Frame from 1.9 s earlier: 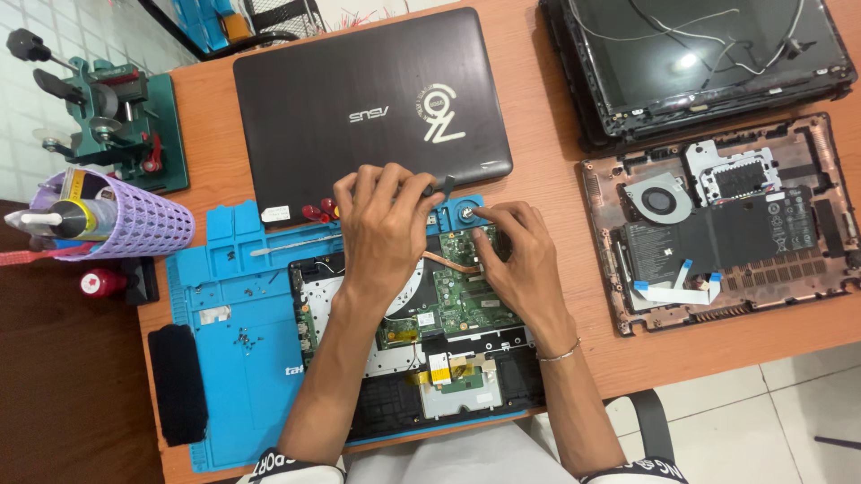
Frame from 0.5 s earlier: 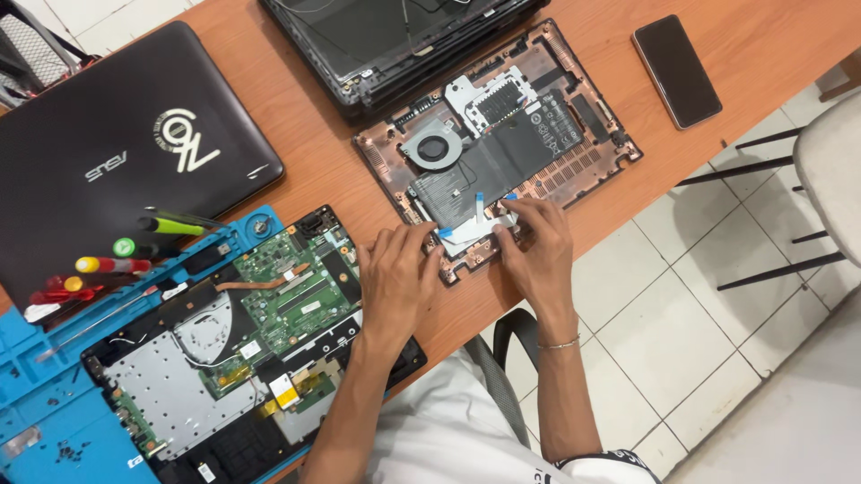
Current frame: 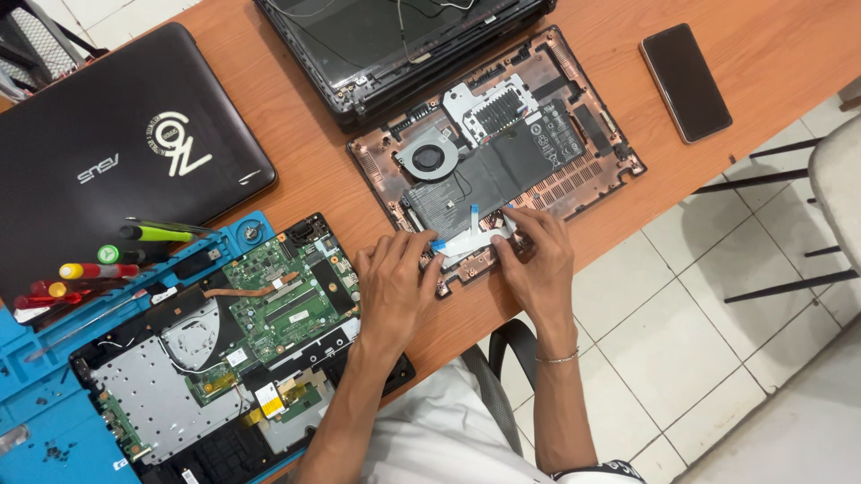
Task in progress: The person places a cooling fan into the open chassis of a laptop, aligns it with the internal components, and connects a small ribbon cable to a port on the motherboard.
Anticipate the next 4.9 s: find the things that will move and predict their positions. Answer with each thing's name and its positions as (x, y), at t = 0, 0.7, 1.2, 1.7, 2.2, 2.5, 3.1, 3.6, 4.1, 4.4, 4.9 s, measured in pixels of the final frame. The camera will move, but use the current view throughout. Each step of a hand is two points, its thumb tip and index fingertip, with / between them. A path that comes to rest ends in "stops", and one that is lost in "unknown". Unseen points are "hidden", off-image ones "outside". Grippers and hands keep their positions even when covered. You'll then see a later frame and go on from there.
silver laptop cooling fan: (429, 156) (429, 156) (431, 150) (425, 148) (418, 142) (372, 182) (261, 286) (204, 322) stops
left hand: (442, 260)/(433, 236) (428, 234)/(420, 213) (410, 181)/(406, 148) (405, 174)/(407, 159) (402, 179)/(407, 166) (346, 197)/(329, 164) (228, 280)/(222, 258) (165, 318)/(168, 304) (189, 357)/(166, 342) (202, 356)/(174, 341) (207, 354)/(176, 341)
right hand: (495, 237)/(505, 208) (499, 210)/(504, 184) (472, 165)/(462, 132) (455, 155)/(450, 128) (444, 155)/(445, 145) (408, 182)/(407, 162) (282, 266)/(265, 243) (230, 310)/(215, 288) (226, 317)/(215, 289) (213, 320)/(207, 293) (220, 320)/(218, 292)

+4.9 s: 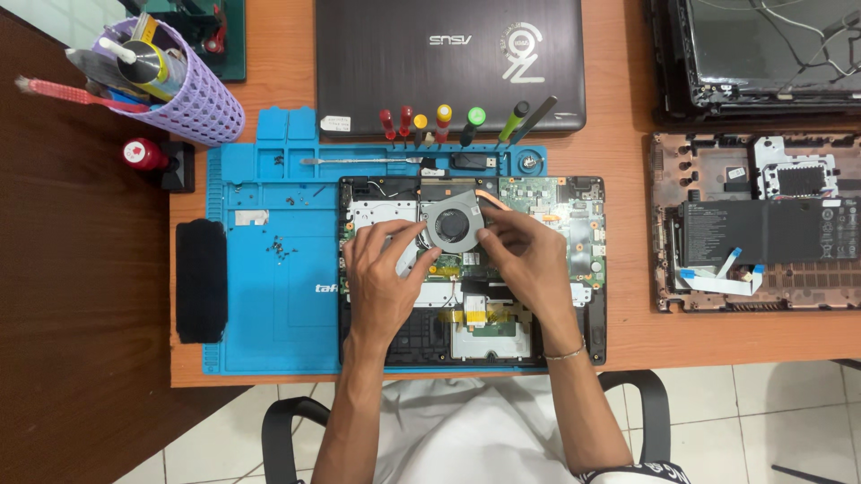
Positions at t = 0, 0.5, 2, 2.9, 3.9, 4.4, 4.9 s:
left hand: (440, 254)/(423, 226) (437, 253)/(423, 224) (429, 245)/(421, 218) (420, 245)/(426, 224) (445, 264)/(443, 255) stops
right hand: (478, 233)/(482, 207) (477, 246)/(483, 220) (472, 250)/(481, 219) (471, 248)/(473, 222) (470, 281)/(462, 259) (481, 272)/(475, 265) (470, 271)/(475, 258)

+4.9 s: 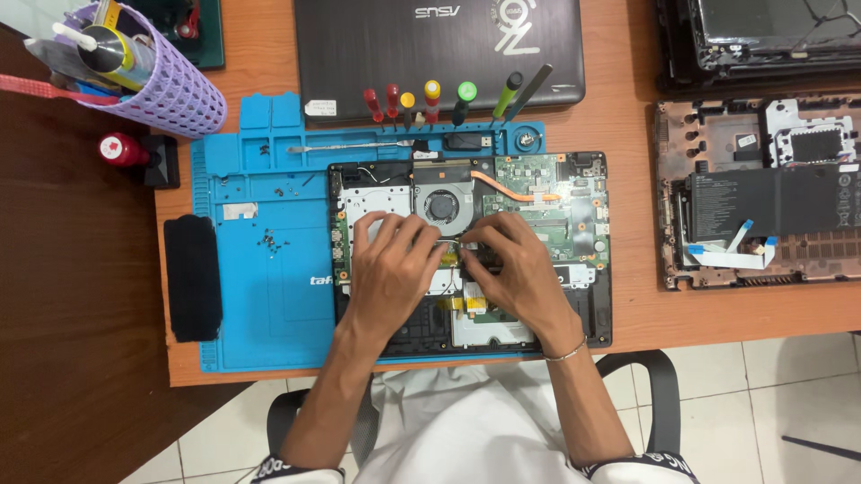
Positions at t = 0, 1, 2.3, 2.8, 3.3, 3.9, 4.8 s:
left hand: (443, 246)/(435, 234) (428, 251)/(435, 236) (443, 253)/(443, 242) (449, 246)/(446, 242) (443, 237)/(444, 232) (431, 239)/(427, 232) (411, 249)/(412, 240)
right hand: (464, 254)/(468, 241) (466, 252)/(466, 235) (465, 252)/(461, 237) (465, 250)/(471, 236) (465, 251)/(471, 236) (484, 251)/(471, 230) (455, 266)/(451, 249)

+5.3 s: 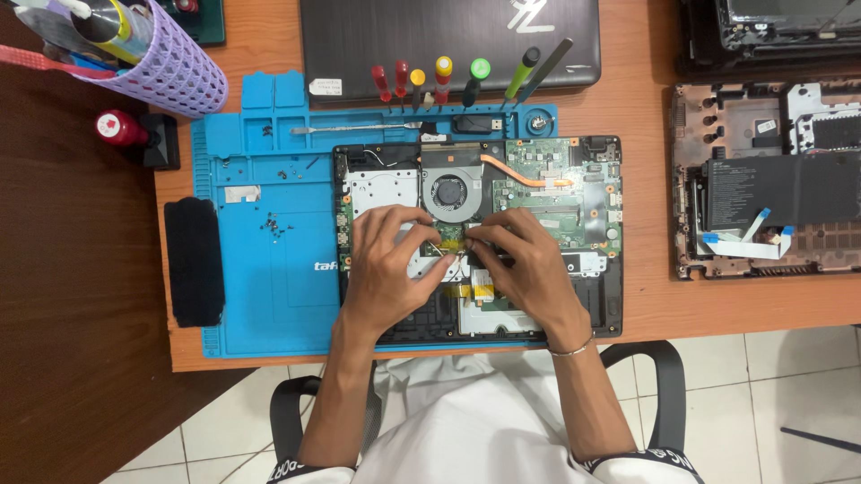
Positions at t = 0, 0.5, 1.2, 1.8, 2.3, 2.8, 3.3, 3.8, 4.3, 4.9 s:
left hand: (449, 259)/(435, 244) (453, 258)/(448, 245) (450, 249)/(450, 238) (434, 242)/(434, 232) (432, 240)/(428, 236) (431, 245)/(430, 238) (431, 254)/(433, 240) (433, 257)/(433, 242) (440, 265)/(448, 245) (442, 271)/(452, 248)
right hand: (473, 248)/(472, 233) (475, 244)/(473, 225) (482, 243)/(468, 228) (476, 262)/(462, 243) (468, 255)/(471, 243) (456, 258)/(456, 245) (464, 256)/(462, 242) (457, 251)/(463, 238) (462, 263)/(457, 245) (465, 258)/(462, 242)

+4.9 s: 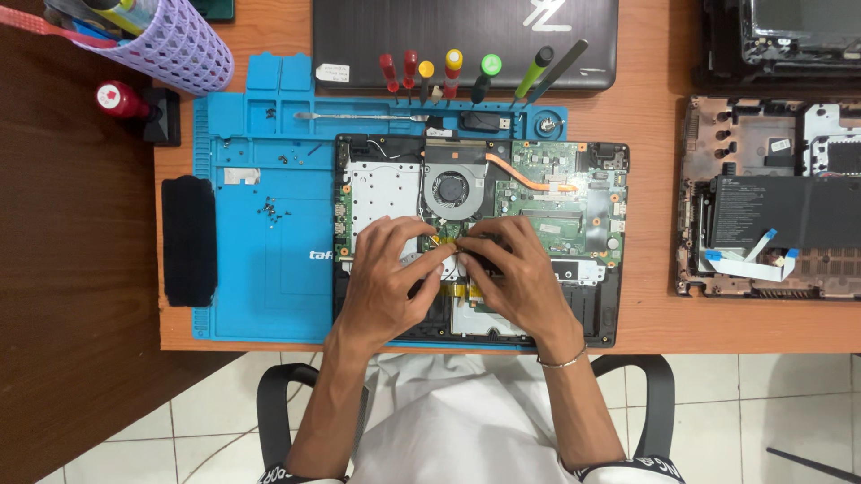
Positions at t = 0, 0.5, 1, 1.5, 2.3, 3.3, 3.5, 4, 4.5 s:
left hand: (438, 270)/(449, 248) (424, 242)/(441, 217) (420, 248)/(441, 228) (418, 246)/(441, 226) (421, 255)/(439, 237) (414, 250)/(431, 233) (419, 255)/(436, 237) (425, 262)/(436, 239) (419, 257)/(430, 237)
right hand: (462, 259)/(460, 242) (463, 250)/(464, 239) (465, 251)/(456, 227) (464, 250)/(451, 227) (462, 249)/(456, 231) (464, 254)/(454, 240) (464, 254)/(450, 240) (468, 253)/(456, 239) (465, 260)/(444, 242)

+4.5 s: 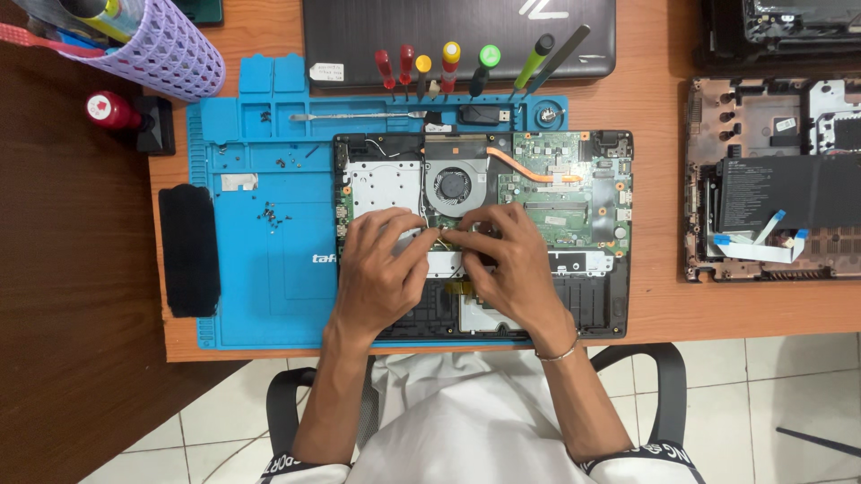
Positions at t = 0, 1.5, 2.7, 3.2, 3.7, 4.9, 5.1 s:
right hand: (468, 253)/(446, 236) (446, 238)/(452, 228) (478, 250)/(470, 233) (464, 256)/(448, 233) (465, 258)/(446, 230) (466, 252)/(468, 227) (480, 246)/(480, 219)

